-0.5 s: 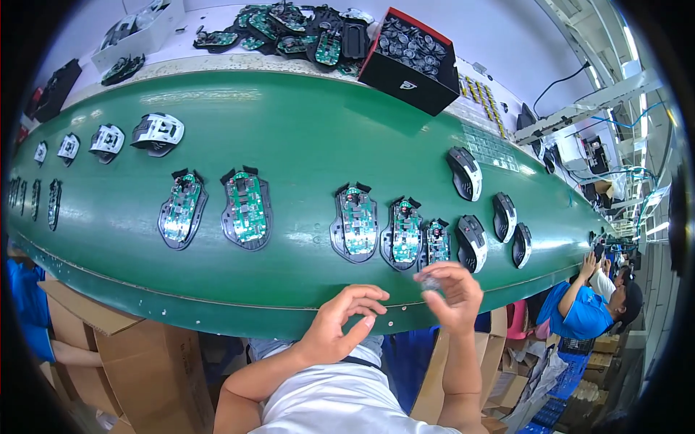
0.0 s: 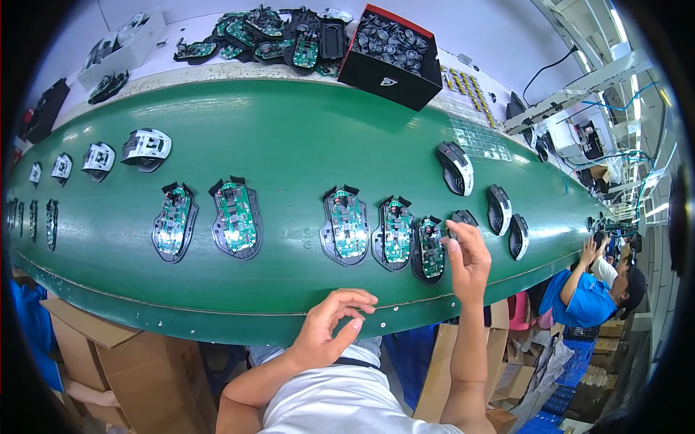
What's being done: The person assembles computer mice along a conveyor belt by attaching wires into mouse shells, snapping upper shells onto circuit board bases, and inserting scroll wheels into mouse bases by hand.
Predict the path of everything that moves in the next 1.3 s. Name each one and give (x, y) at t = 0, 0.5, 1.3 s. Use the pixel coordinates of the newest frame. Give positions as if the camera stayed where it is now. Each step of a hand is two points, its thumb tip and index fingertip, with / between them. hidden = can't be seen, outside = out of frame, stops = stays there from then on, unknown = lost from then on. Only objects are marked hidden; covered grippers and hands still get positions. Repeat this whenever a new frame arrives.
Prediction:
left hand: (359, 324)/(367, 301) (352, 323)/(361, 302) (344, 322)/(350, 302)
right hand: (451, 242)/(457, 219) (437, 239)/(440, 216) (430, 218)/(438, 185)

